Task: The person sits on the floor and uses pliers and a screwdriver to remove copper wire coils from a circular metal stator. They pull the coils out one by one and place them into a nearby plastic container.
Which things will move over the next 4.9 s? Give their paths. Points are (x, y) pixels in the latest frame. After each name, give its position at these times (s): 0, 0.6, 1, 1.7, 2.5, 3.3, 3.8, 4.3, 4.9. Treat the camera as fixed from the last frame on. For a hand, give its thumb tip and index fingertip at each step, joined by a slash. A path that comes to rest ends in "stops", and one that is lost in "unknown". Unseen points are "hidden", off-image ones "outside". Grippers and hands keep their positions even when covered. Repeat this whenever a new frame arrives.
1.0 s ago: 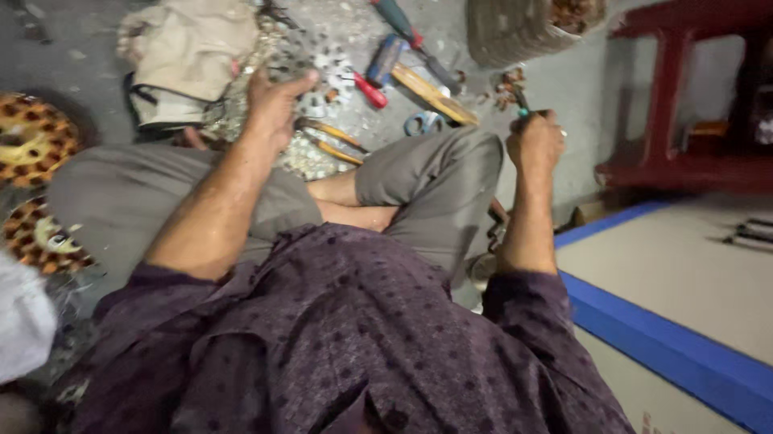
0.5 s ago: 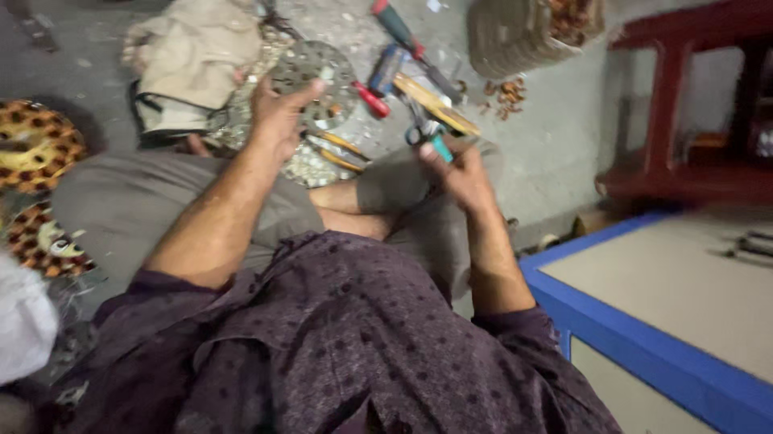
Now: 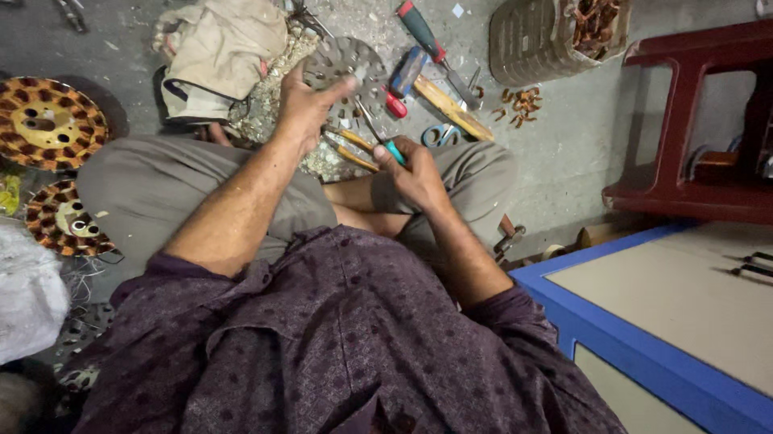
bare grey slotted stator: (344, 76) (353, 94) (334, 77) (199, 19) outside outside stops
teal-handled pliers: (382, 137) (381, 153) (524, 121) (528, 133) (526, 124) (455, 99) (458, 85) (457, 83) (466, 104)
dark copper-wound stator: hidden hidden hidden hidden outside outside hidden hidden (328, 70)
left hand: (357, 78)/(338, 50) (364, 96)/(347, 79) (342, 73)/(332, 65) (168, 20)/(169, 23) outside outside unknown
right hand: (379, 152)/(384, 163) (377, 162)/(390, 161) (514, 141)/(527, 139) (513, 135)/(523, 147) (511, 132)/(520, 137) (448, 114)/(467, 107) (442, 121)/(451, 109) (441, 118)/(445, 109) (428, 141)/(484, 106)

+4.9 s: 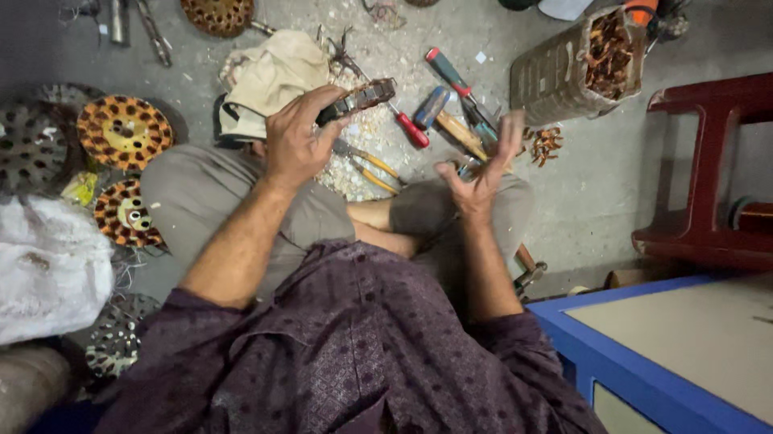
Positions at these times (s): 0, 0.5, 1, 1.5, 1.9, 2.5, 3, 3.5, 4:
dark copper-wound stator: (358, 100) (344, 97) (337, 80) (335, 89) (345, 108) (347, 112) stops
red-handled screwdriver: (391, 107) (391, 107) (399, 117) (422, 112) (459, 130) (446, 133) (455, 113) (451, 118) (431, 64)
left hand: (343, 119)/(334, 90) (342, 108)/(330, 84) (310, 72)/(315, 66) (334, 81)/(322, 52) (345, 112)/(347, 82) (352, 122)/(349, 98) stops
right hand: (444, 164)/(499, 132) (459, 141)/(456, 128) (396, 147)/(412, 119) (423, 136)/(432, 114) (445, 132)/(473, 111) (409, 123)/(409, 118) (407, 107)/(410, 98) (403, 111)/(405, 100) (383, 83)/(386, 77)

